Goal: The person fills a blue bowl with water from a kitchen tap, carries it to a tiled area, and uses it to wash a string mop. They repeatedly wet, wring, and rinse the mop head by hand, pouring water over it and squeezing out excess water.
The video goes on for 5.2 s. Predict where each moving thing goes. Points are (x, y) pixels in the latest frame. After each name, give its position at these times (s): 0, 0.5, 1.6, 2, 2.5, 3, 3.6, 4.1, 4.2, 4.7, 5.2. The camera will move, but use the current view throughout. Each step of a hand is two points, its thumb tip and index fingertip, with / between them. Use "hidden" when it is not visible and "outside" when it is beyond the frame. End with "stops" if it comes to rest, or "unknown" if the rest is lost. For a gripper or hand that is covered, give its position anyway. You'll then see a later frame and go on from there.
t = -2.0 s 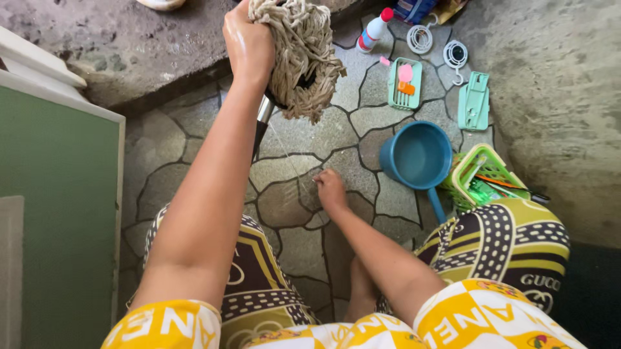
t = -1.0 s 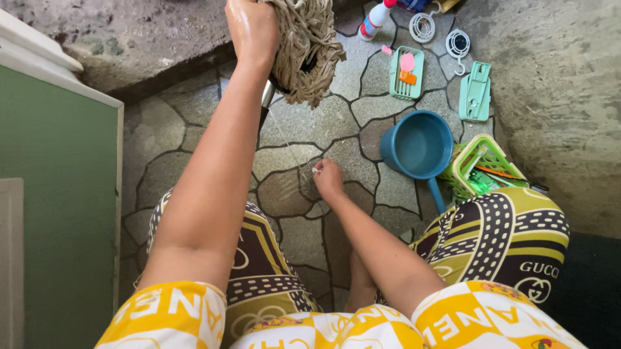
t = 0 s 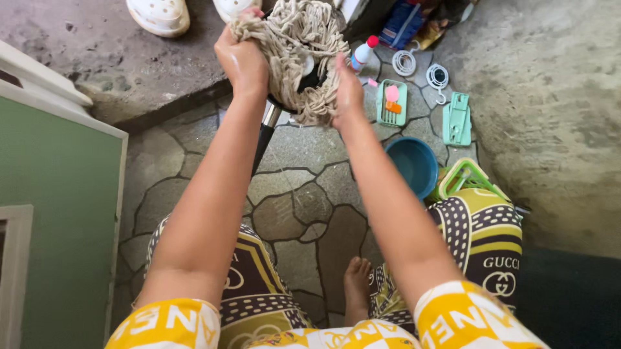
string mop: (299, 66) (303, 73) (274, 67) (277, 66) (271, 71) (273, 68) (271, 70) (295, 71) (302, 84) (312, 73) (312, 96)
left hand: (248, 24)/(256, 14) (260, 55)/(268, 34) (224, 41)/(234, 17) (228, 41)/(238, 17) (225, 37)/(231, 20) (226, 34)/(234, 20) (225, 40)/(232, 18) (253, 41)/(259, 26) (265, 41)/(271, 30) (247, 48)/(257, 41) (289, 64)/(297, 54)
right hand: (339, 61)/(333, 58) (356, 64)/(359, 70) (296, 147)/(294, 147) (304, 134)/(303, 134) (339, 88)/(338, 85) (296, 161)/(285, 151) (302, 156)/(301, 156) (321, 51)/(316, 40) (302, 62)/(297, 49) (263, 87)/(264, 43) (321, 12)/(315, 37)

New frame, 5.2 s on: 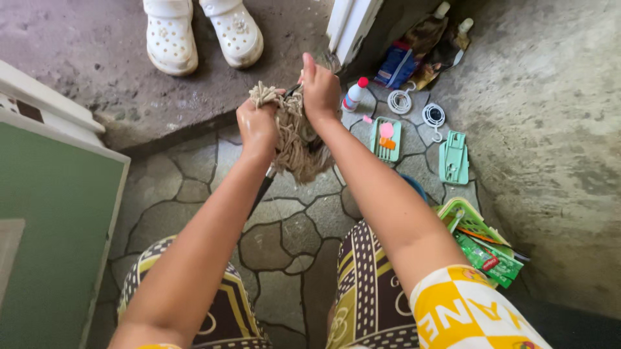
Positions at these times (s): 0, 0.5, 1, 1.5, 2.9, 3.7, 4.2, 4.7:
string mop: (296, 131) (289, 138) (273, 134) (264, 131) (267, 146) (289, 138) (284, 100) (296, 119)
left hand: (274, 102)/(281, 93) (266, 101)/(272, 91) (235, 82)/(234, 79) (261, 84)/(238, 75) (318, 110)/(299, 76) (278, 81)/(281, 91) (269, 86)/(269, 92) (295, 110)/(278, 106)
right hand: (305, 58)/(302, 78) (294, 63)/(282, 77) (268, 100)/(268, 81) (275, 84)/(278, 96) (303, 86)/(297, 88) (292, 77)/(303, 95) (292, 78)/(291, 55) (300, 51)/(300, 70)

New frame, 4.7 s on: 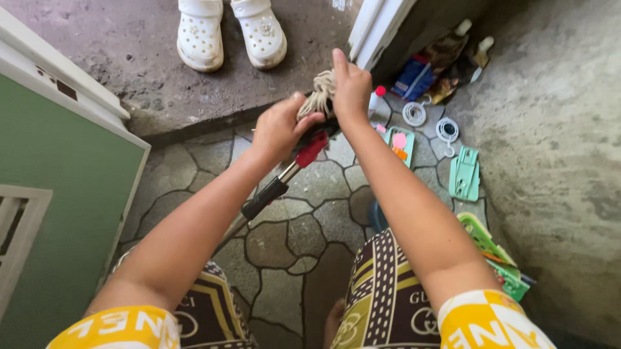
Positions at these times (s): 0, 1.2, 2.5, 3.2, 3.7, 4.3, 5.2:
string mop: (315, 121) (289, 112) (297, 129) (298, 135) (322, 162) (330, 156) (325, 163)
blue plastic dipper bowl with handle: (378, 216) (378, 216) (378, 216) (378, 216) (378, 216) (378, 216) (403, 190)
left hand: (317, 111)/(300, 107) (265, 110)/(275, 107) (289, 95)/(300, 78) (286, 87)/(288, 80) (299, 151)/(295, 145) (336, 191)/(339, 188) (336, 189)/(338, 188)
right hand: (326, 57)/(323, 74) (288, 96)/(296, 88) (309, 78)/(301, 69) (319, 47)/(310, 69) (406, 210)/(401, 213) (413, 202)/(416, 195) (382, 224)/(378, 236)

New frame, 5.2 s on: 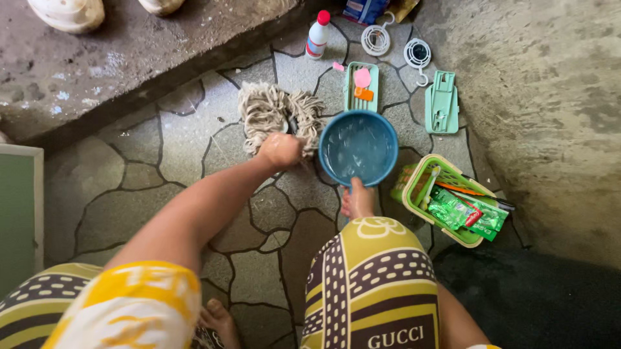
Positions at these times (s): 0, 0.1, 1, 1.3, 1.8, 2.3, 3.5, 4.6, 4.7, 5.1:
string mop: (279, 120) (279, 123) (255, 114) (252, 133) (249, 126) (264, 120) (239, 122) stops
blue plastic dipper bowl with handle: (358, 148) (358, 136) (275, 26) (223, 26) (237, 28) (228, 39) (240, 35) outside outside outside
left hand: (297, 150)/(299, 148) (296, 150)/(294, 148) (274, 136)/(260, 104) (240, 112)/(216, 105) (288, 149)/(292, 127) (262, 112)/(264, 111) (283, 155)/(291, 127) (291, 234)/(301, 233) (299, 238)/(312, 233) (316, 223)/(318, 219)
right hand: (354, 178)/(351, 193) (353, 166)/(351, 181) (282, 59)/(282, 85) (246, 49)/(252, 80) (273, 63)/(277, 82) (271, 74)/(278, 97) (292, 81)/(301, 77) outside outside outside

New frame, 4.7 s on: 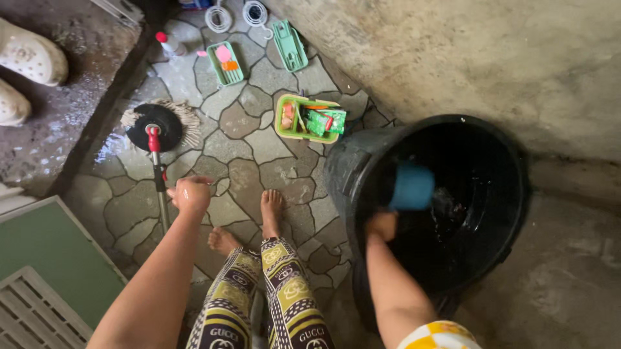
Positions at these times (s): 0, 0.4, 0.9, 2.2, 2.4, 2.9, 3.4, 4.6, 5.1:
string mop: (155, 129) (155, 129) (155, 129) (133, 135) (107, 128) outside outside hidden outside
blue plastic dipper bowl with handle: (411, 187) (430, 189) (337, 124) (186, 70) (202, 55) outside hidden outside hidden
left hand: (201, 185)/(208, 179) (203, 175)/(206, 172) (200, 153)/(202, 150) (134, 144)/(153, 170) (112, 150)/(133, 170) outside unknown
right hand: (386, 201)/(385, 214) (405, 205)/(396, 216) (286, 174)/(282, 189) (154, 105)/(160, 119) (147, 93)/(151, 109) outside unknown

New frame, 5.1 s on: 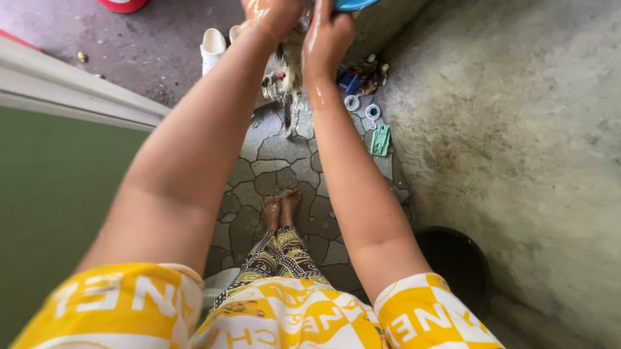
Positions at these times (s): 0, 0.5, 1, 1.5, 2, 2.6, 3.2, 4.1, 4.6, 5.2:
string mop: (283, 63) (285, 41) (288, 58) (437, 163) (422, 149) (338, 122) (304, 125) (247, 75) (259, 102) (253, 134)
blue plastic dipper bowl with handle: (353, 4) outside (432, 114) (465, 241) (436, 282) stops
left hand: (292, 11)/(290, 11) (269, 34)/outside (270, 27)/outside (424, 142)/(464, 124) (414, 155)/(449, 122) (328, 142)/(346, 90) (299, 125)/(301, 84) (226, 81)/(210, 50) (244, 118)/(220, 64) (263, 99)/(287, 92)
right hand: outside/(313, 16) (319, 9)/(319, 23) (397, 140)/(405, 145) (446, 231)/(436, 231) (398, 169)/(389, 152) (359, 66)/(351, 74) (306, 72)/(317, 64) (250, 123)/(269, 90) (283, 105)/(281, 102) (274, 113)/(289, 90)

